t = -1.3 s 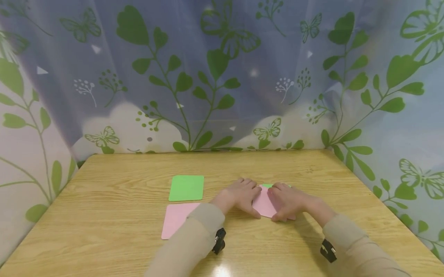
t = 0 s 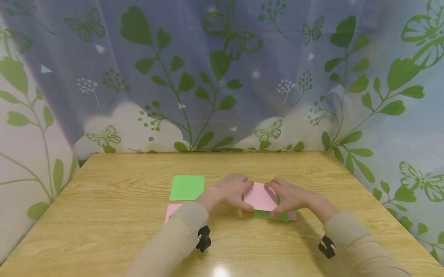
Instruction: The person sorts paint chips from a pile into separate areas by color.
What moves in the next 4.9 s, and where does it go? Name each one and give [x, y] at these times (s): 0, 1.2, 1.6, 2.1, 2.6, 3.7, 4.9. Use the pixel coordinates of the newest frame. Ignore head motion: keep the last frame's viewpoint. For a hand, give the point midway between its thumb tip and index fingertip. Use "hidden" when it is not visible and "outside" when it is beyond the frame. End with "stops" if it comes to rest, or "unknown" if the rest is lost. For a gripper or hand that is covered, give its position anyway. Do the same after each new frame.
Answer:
pink paint chip: [261, 197] [194, 208] [176, 220] stops
left hand: [252, 194] [193, 204] [180, 215] [177, 220] [179, 218] [197, 207] [248, 198]
right hand: [265, 197] [215, 205] [201, 215] [197, 218] [197, 219] [217, 206] [266, 201]

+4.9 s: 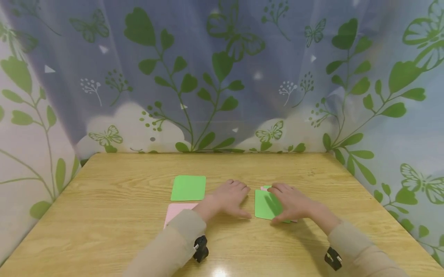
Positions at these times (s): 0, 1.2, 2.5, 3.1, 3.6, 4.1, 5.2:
green paint chip: [271, 205] [272, 203] [260, 198] [238, 193] [219, 187] [199, 184] [187, 185]
left hand: [249, 199] [264, 201] [251, 194] [232, 190] [212, 184] [193, 183] [182, 183]
right hand: [267, 202] [273, 202] [262, 195] [243, 190] [228, 183] [210, 182] [198, 183]

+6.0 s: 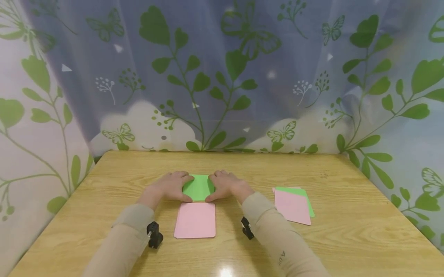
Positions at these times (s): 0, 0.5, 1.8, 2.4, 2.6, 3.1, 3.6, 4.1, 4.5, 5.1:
pink paint chip: [292, 207] [292, 207] [292, 207] [300, 209] stops
left hand: [195, 186] [198, 179] [247, 190] [272, 200] [278, 202] [283, 202] stops
right hand: [209, 185] [220, 180] [277, 192] [292, 204] stops

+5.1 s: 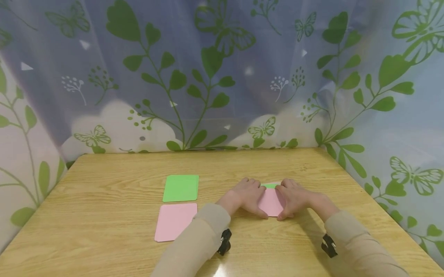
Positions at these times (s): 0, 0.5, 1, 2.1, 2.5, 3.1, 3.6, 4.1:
pink paint chip: [272, 202] [269, 200] [252, 192] [201, 203] [186, 212] [177, 221] stops
left hand: [264, 200] [260, 198] [244, 191] [192, 203] [177, 212] [170, 218] stops
right hand: [274, 199] [271, 197] [257, 192] [212, 201] [199, 211] [192, 220] stops

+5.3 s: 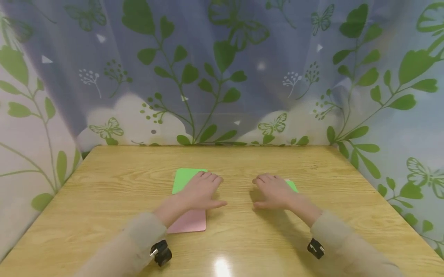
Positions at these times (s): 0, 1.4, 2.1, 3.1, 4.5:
left hand: [224, 188] [275, 193] stops
right hand: [252, 191] [285, 191] [284, 193] stops

